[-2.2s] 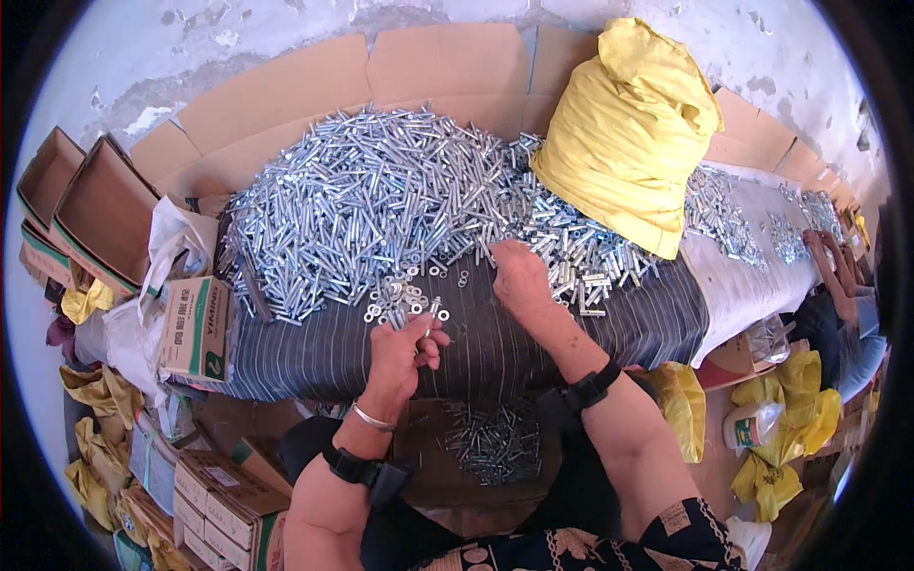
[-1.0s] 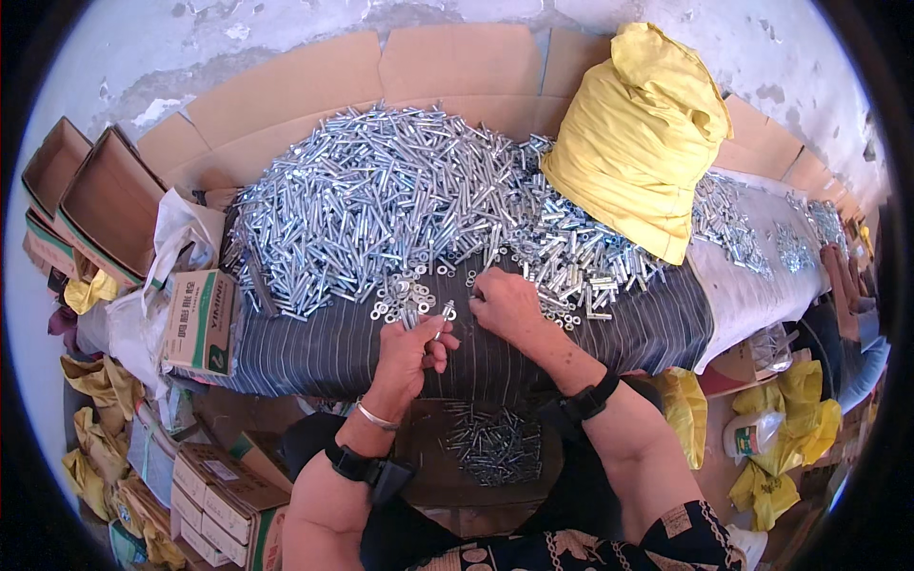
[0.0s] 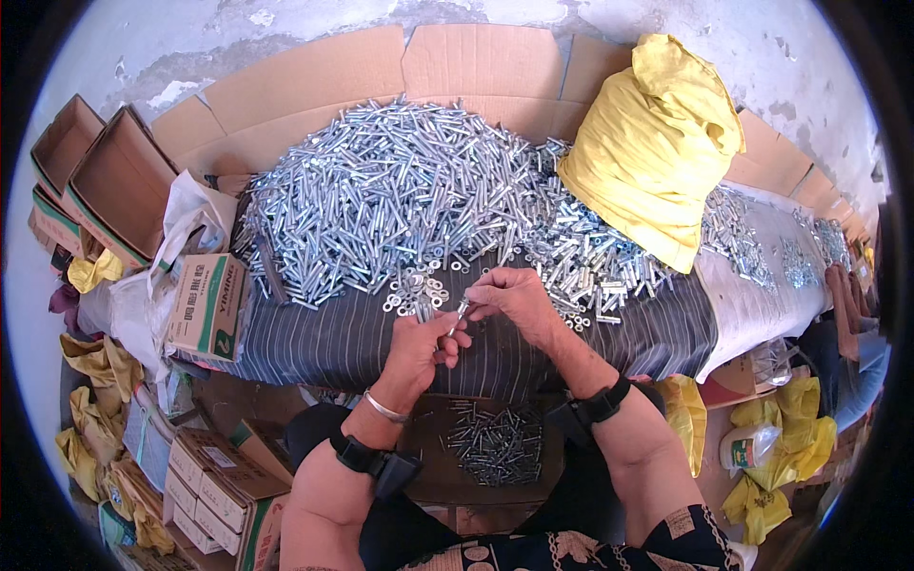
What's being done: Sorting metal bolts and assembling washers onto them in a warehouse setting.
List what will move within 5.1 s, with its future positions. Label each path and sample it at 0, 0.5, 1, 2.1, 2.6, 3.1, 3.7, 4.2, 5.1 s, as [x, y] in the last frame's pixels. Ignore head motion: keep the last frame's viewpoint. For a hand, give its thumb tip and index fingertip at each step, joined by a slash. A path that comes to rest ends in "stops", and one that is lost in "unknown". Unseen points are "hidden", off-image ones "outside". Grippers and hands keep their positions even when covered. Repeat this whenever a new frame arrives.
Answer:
bunch of silver bolts: [424, 310] [439, 321] [418, 315] [429, 321] [423, 314] [438, 322] [431, 319] [402, 308] [404, 310]
silver anchor bolt: hidden hidden hidden hidden [459, 314] [467, 319] [458, 314] [434, 300] [436, 311]
silver metal sleeve: hidden hidden hidden [481, 289] [466, 302] [479, 279] [466, 296] [437, 292] [439, 304]
left hand: [454, 314]/[460, 324] [449, 313]/[450, 319] [443, 310]/[449, 321] [462, 319]/[467, 333] [456, 313]/[460, 327] [473, 328]/[474, 342] [465, 326]/[466, 335] [436, 305]/[437, 311] [431, 302]/[441, 313]
right hand: [475, 295]/[471, 294] [464, 293]/[477, 306] [465, 292]/[449, 286] [490, 285]/[479, 280] [476, 307]/[462, 294] [490, 281]/[476, 259] [470, 292]/[465, 282] [485, 277]/[479, 278] [473, 284]/[474, 283]

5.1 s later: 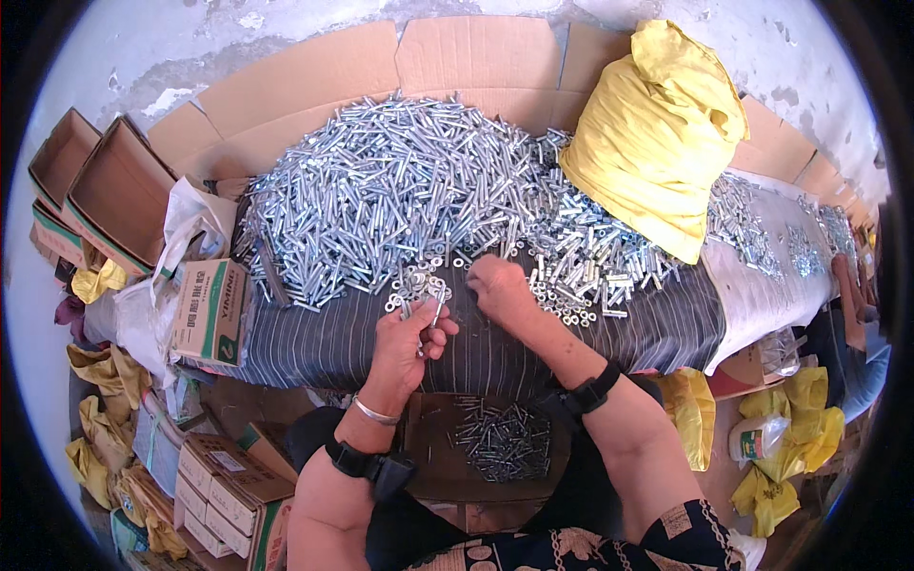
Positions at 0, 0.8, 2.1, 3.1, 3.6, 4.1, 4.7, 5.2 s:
bunch of silver bolts: [404, 310] [414, 312] [421, 310] [427, 315] [441, 316] [394, 305] [439, 319] [437, 326]
silver anchor bolt: [437, 310] [448, 304] [458, 305] [462, 313] [458, 303] [428, 305] hidden hidden
silver metal sleeve: [440, 303] [450, 300] [459, 301] [464, 308] [460, 301] [430, 304] hidden hidden
silver metal sleeve: hidden hidden hidden hidden hidden hidden [516, 268] [479, 290]
left hand: [432, 301]/[442, 312] [442, 309]/[450, 317] [452, 310]/[457, 320] [455, 314]/[461, 322] [452, 313]/[449, 317] [421, 300]/[430, 308] [467, 319]/[477, 338] [469, 316]/[475, 327]
right hand: [474, 280]/[475, 280] [475, 296]/[479, 292] [498, 298]/[501, 294] [475, 294]/[472, 293] [468, 285]/[482, 295] [451, 307]/[444, 290] [525, 274]/[529, 265] [494, 287]/[481, 280]

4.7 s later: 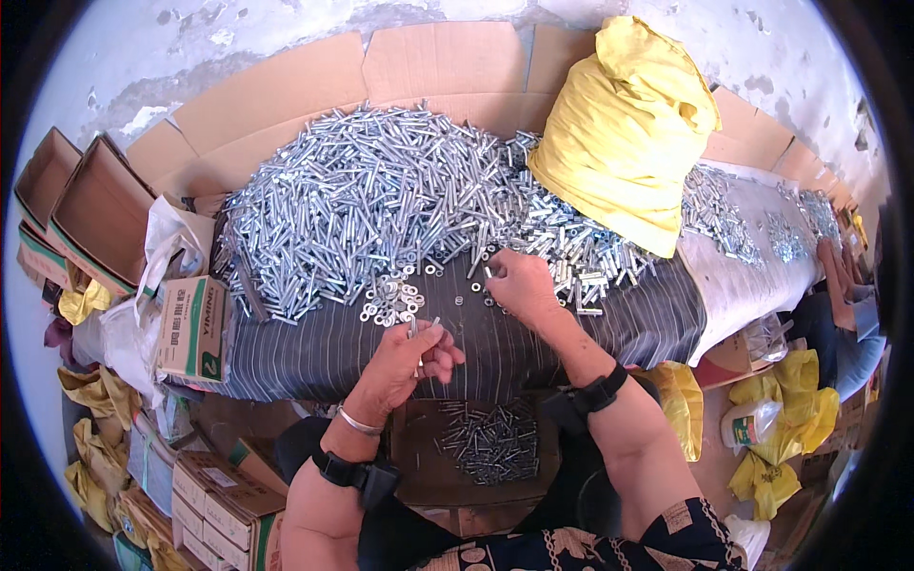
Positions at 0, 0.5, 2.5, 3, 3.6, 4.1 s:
bunch of silver bolts: [413, 327] [412, 333] [388, 324] [367, 319] [367, 319] [376, 320]
silver anchor bolt: [434, 327] [433, 320] [409, 315] [395, 314] [394, 324] [403, 324]
silver metal sleeve: [488, 273] [452, 296] [408, 310] [396, 307] [396, 316] [405, 314]
left hand: [440, 326]/[451, 343] [442, 322]/[450, 333] [424, 323]/[430, 328] [391, 311]/[404, 315] [390, 311]/[403, 318] [402, 318]/[413, 323]
right hand: [498, 278]/[502, 268] [466, 293]/[452, 286] [439, 282]/[431, 273] [455, 305]/[433, 296] [422, 300]/[430, 297] [456, 296]/[461, 292]

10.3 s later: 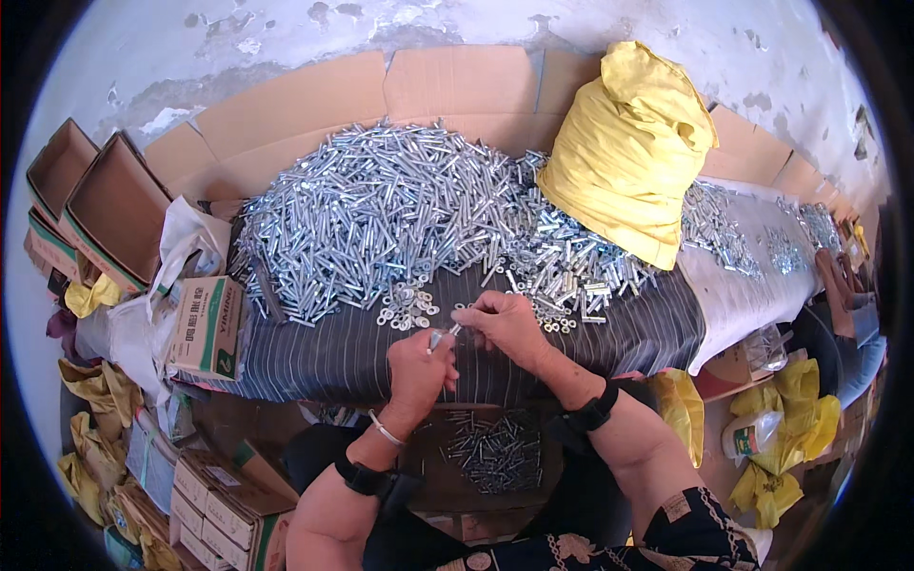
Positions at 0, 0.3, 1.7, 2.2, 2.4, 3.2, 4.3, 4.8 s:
bunch of silver bolts: [434, 340] [430, 338] [428, 336] [419, 336] [419, 337] [385, 325] [411, 326] [420, 329]
silver anchor bolt: hidden hidden [451, 336] [447, 333] [447, 338] [416, 323] [440, 326] [451, 326]
silver metal sleeve: hidden hidden [465, 300] [451, 327] [448, 335] [417, 315] [442, 319] [454, 321]
left hand: [453, 339]/[455, 348] [453, 338]/[459, 348] [452, 331]/[463, 344] [445, 332]/[451, 343] [444, 339]/[452, 349] [410, 320]/[423, 321] [436, 327]/[444, 332] [446, 329]/[453, 336]
right hand: [460, 315]/[470, 325] [482, 283]/[461, 294] [473, 301]/[463, 287] [459, 317]/[454, 312] [454, 323]/[451, 324] [446, 318]/[446, 311] [478, 307]/[481, 301] [462, 307]/[462, 311]

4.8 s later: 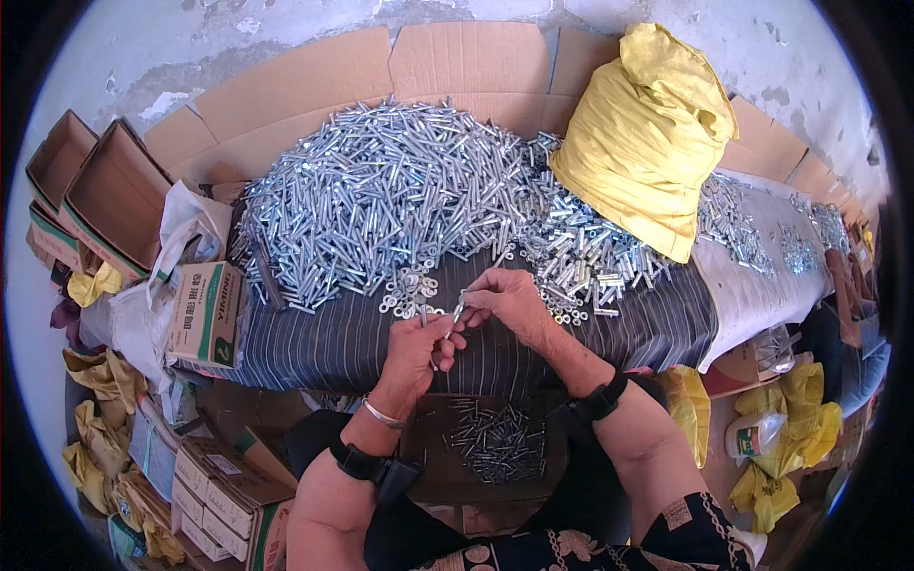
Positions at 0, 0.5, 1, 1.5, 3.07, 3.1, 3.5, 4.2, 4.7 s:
bunch of silver bolts: [423, 318] [413, 316] [422, 316] [426, 319] [432, 322] [435, 322] [433, 330] [445, 327] [433, 364]
silver metal sleeve: hidden hidden hidden hidden hidden hidden hidden [494, 249] [447, 322]
left hand: [450, 318]/[458, 326] [440, 315]/[449, 322] [449, 319]/[456, 328] [453, 319]/[460, 328] [451, 324]/[454, 332] [449, 323]/[451, 332] [459, 335]/[464, 346] [458, 339]/[465, 348] [445, 318]/[459, 319]
right hand: [468, 296]/[468, 300] [481, 309]/[470, 293] [508, 287]/[516, 286] [470, 302]/[467, 303] [462, 302]/[466, 310] [461, 301]/[469, 311] [474, 271]/[439, 284] [503, 273]/[494, 264] [460, 305]/[455, 294]

